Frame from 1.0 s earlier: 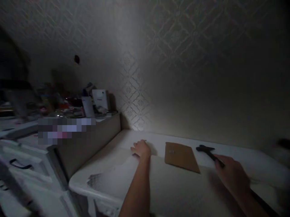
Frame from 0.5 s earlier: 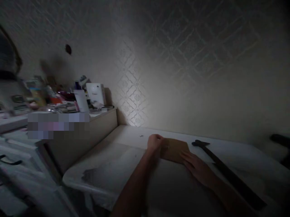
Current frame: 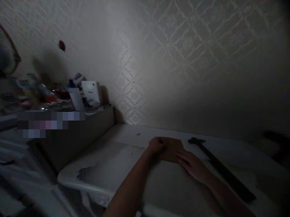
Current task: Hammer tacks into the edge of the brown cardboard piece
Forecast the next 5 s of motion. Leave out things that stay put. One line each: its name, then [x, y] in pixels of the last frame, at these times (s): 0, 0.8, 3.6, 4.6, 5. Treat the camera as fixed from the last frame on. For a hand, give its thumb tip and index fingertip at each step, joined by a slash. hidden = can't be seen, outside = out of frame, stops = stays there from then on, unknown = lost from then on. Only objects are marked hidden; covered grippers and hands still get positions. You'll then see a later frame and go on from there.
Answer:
black hammer: [213, 159] [212, 160] [194, 152] stops
right hand: [179, 159]/[174, 153] [200, 152]/[200, 147] [191, 154]/[186, 146] stops

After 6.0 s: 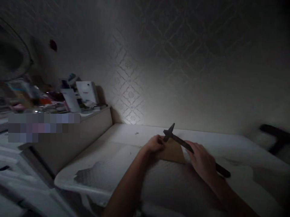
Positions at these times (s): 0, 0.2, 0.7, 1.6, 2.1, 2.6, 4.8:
black hammer: [191, 149] [190, 150] [192, 149] [213, 154] hidden hidden [211, 155]
right hand: [189, 150]/[184, 143] [189, 151]/[183, 144] [189, 150]/[184, 142] [211, 153]/[209, 148] unknown

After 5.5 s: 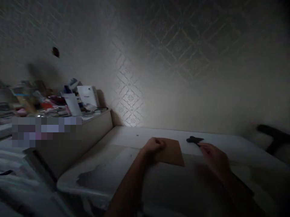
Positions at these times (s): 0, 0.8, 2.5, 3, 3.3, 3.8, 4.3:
black hammer: [210, 156] [211, 157] [188, 152] stops
left hand: [164, 148]/[164, 148] [165, 149]/[164, 149] [161, 150]/[161, 149] [160, 150]/[160, 149] [160, 150]/[160, 149] [160, 150]/[160, 149] [158, 152]/[161, 149]
right hand: [202, 148]/[199, 145] [211, 155]/[211, 147] [191, 155]/[183, 147] stops

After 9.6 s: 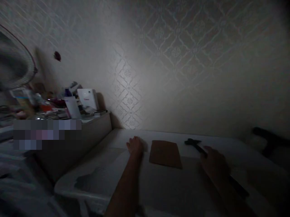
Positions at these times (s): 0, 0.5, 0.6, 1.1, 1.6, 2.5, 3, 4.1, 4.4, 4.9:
black hammer: [208, 157] [208, 158] [208, 158] [208, 158] [208, 158] [208, 158] [205, 153] [189, 153] stops
right hand: [203, 154]/[203, 148] [174, 162]/[171, 155] [174, 162]/[171, 155] [174, 162]/[171, 155] [174, 161]/[171, 155] [201, 156]/[202, 150] [204, 155]/[202, 146] [193, 158]/[182, 147] stops

